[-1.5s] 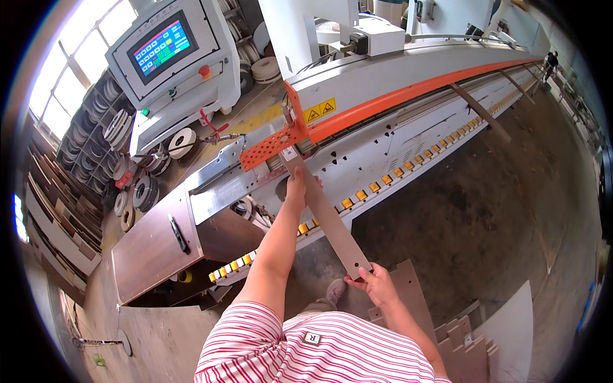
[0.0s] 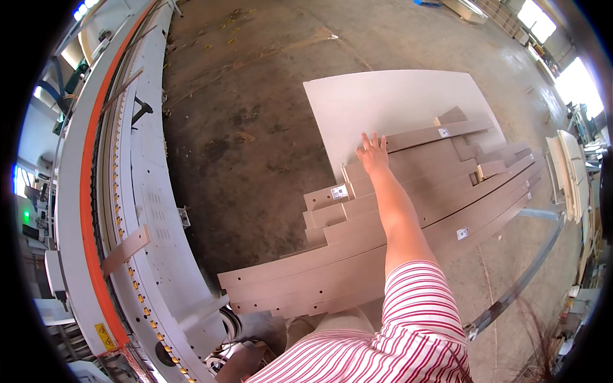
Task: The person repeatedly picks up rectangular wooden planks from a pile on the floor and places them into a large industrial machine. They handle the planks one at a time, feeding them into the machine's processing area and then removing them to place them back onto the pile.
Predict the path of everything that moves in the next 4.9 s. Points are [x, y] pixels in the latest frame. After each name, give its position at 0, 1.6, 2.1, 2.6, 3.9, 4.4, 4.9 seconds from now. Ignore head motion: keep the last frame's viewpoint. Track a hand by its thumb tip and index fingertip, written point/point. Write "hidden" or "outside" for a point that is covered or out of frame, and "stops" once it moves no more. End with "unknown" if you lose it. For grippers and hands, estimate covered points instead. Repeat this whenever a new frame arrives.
brown plank with white label: [421, 137] [410, 260] [391, 262] [243, 334] [179, 345] [174, 300] [97, 168]
left hand: [242, 346]/[238, 340] [250, 344]/[248, 341] [257, 341]/[261, 338] [207, 337]/[212, 330] [151, 340]/[161, 339] [142, 304]/[144, 305] [199, 341]/[192, 337]
right hand: [364, 156]/[361, 148] [351, 294]/[339, 276] [392, 266]/[382, 253] [301, 319]/[278, 298] [249, 341]/[224, 318] [228, 304]/[206, 281] [372, 239]/[367, 222]

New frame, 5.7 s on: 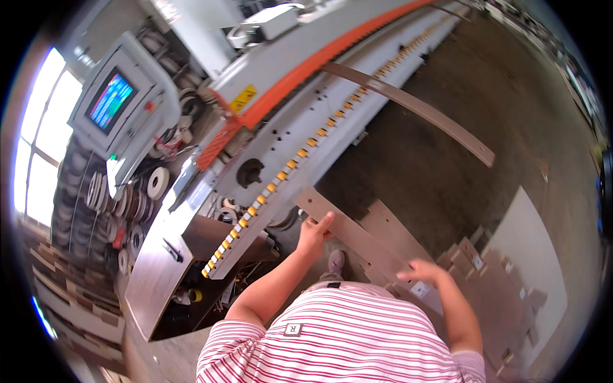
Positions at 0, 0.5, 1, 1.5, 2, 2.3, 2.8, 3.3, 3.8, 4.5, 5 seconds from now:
notched brown plank with label and holes: [369, 247] [310, 205] [305, 197] [319, 196] [438, 36] stops
long narrow brown plank: hidden hidden hidden hidden hidden [449, 296] [442, 287] [439, 288] [433, 307] [402, 316] [400, 307]
short brown plank with label and two holes: [511, 367] [511, 367] [511, 367] [511, 367] [511, 367] [511, 367] [511, 367] [511, 367] [511, 367] [487, 368] [517, 288]
left hand: [330, 214]/[330, 213] [258, 158]/[262, 164] [254, 150]/[258, 164] [258, 144]/[261, 158] [277, 138]/[269, 133] [302, 217]/[299, 209] [327, 244]/[327, 244] [328, 251]/[329, 255] [298, 184]/[307, 186] [249, 157]/[249, 164] [287, 168]/[287, 162]
right hand: [399, 278]/[400, 274] [380, 254]/[389, 260] [360, 233]/[373, 241] [370, 222]/[380, 232] [377, 234]/[377, 221] [432, 261]/[435, 258] [407, 257]/[415, 249] [390, 229]/[395, 230] [364, 242]/[372, 242] [472, 357]/[477, 367] [504, 318]/[503, 301]

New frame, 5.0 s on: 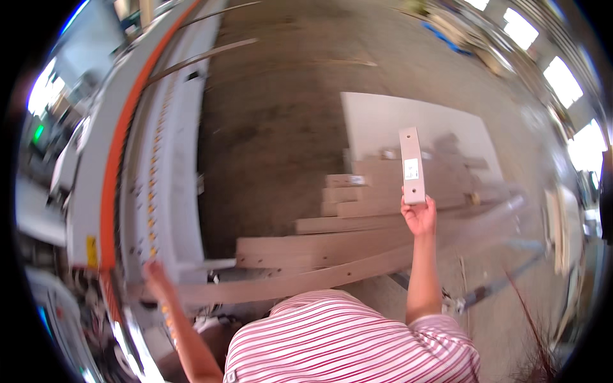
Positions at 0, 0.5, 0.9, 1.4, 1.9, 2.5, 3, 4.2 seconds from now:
long narrow brown plank: [335, 275] [271, 279] [281, 248] [285, 274] [274, 277] [270, 280] [304, 262] [235, 271]
short brown plank with label and two holes: [412, 166] [166, 285] [141, 313] [135, 288] [134, 286] [136, 252] [122, 217] [122, 217]
left hand: [157, 265]/[155, 260] [182, 274]/[183, 268] [148, 307]/[152, 302] [141, 284]/[145, 277] [134, 282]/[139, 278] [128, 252]/[136, 248] [126, 245]/[125, 245] [143, 267]/[148, 286]
right hand: [429, 195]/[414, 185] [269, 294]/[264, 270] [336, 267]/[331, 240] [341, 258]/[343, 251] [325, 259]/[328, 250] [327, 261]/[330, 250] [364, 265]/[368, 247] [326, 254]/[344, 246]

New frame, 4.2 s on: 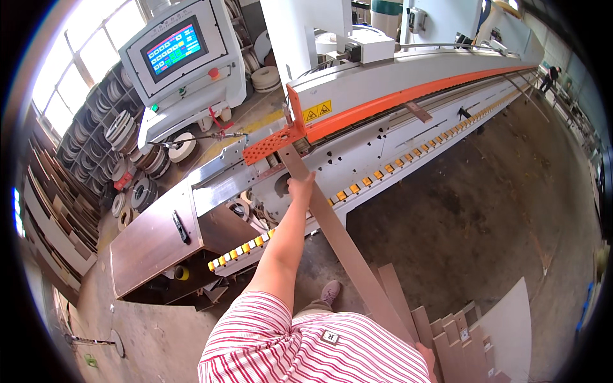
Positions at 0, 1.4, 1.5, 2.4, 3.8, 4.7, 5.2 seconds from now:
long narrow brown plank: [358, 273] [414, 264] [438, 274] [522, 138] stops
long brown plank with paired holes: hidden hidden [427, 346] [426, 344] [346, 265] [347, 220] [388, 215]
left hand: [314, 173]/[293, 181] [334, 165]/[326, 158] [342, 182]/[336, 167] [348, 275]/[348, 278] [304, 169]/[287, 178] [304, 162]/[291, 172] [332, 152]/[323, 152]
right hand: [407, 345]/[415, 354] [451, 298]/[455, 299] [458, 303]/[464, 302] [384, 294]/[392, 285] [399, 335]/[410, 345] [406, 322]/[415, 337] [436, 298]/[439, 309]

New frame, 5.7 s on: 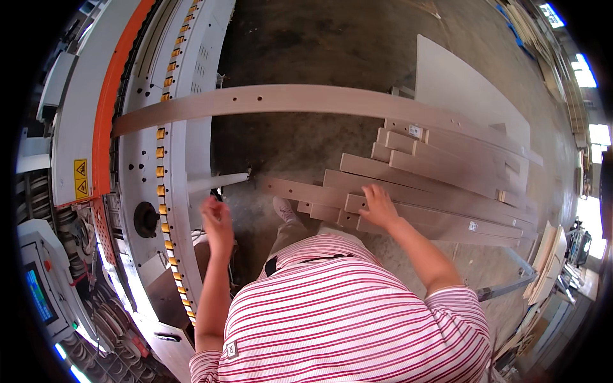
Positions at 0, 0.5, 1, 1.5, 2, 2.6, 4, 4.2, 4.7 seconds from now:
long notched brown plank with middle label: [443, 220] [469, 243] [344, 266] [233, 258] [203, 258] [191, 249] [337, 82] stops
long brown plank with end label: hidden hidden hidden hidden hidden hidden [411, 225] [398, 230] [296, 214]
left hand: [222, 207]/[214, 199] [281, 212]/[285, 207] [144, 209]/[148, 206] [152, 203]/[156, 207] [147, 201]/[150, 218] [146, 199]/[149, 214] [298, 200]/[313, 202] [279, 202]/[278, 195] [163, 198]/[160, 195]
right hand: [362, 207]/[366, 192] [305, 227]/[306, 204] [403, 230]/[411, 227] [352, 218]/[373, 212] [332, 211]/[355, 207] [331, 198]/[354, 194] [342, 228]/[341, 201] [324, 234]/[322, 199] [403, 254]/[404, 234]

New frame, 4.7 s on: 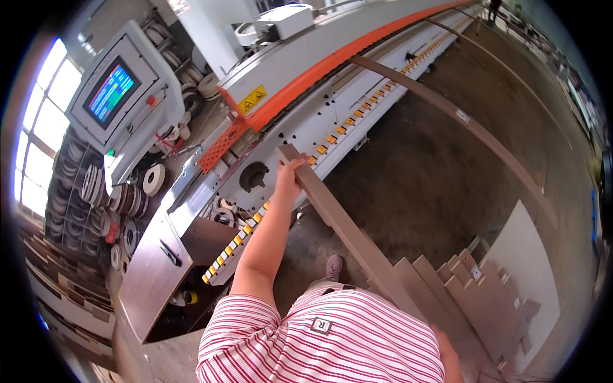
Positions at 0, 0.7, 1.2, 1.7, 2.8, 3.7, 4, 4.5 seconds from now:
long brown plank with end label: [369, 257] [328, 236] [313, 223] [316, 211] [476, 139] stops
long brown plank with drilled holes: hidden hidden hidden hidden [442, 318] [442, 336] [373, 273] [346, 252]
left hand: [302, 160]/[299, 156] [266, 162]/[272, 167] [269, 155]/[257, 168] [271, 152]/[260, 163] [328, 222]/[327, 214] [318, 192]/[323, 189] [295, 158]/[287, 163] [273, 158]/[257, 172]
right hand: [418, 343]/[428, 329] [417, 305]/[425, 301] [384, 294]/[404, 278] [388, 290]/[407, 273] [401, 281]/[411, 268] [373, 285]/[386, 266] [417, 348]/[432, 332] [420, 321]/[424, 317]

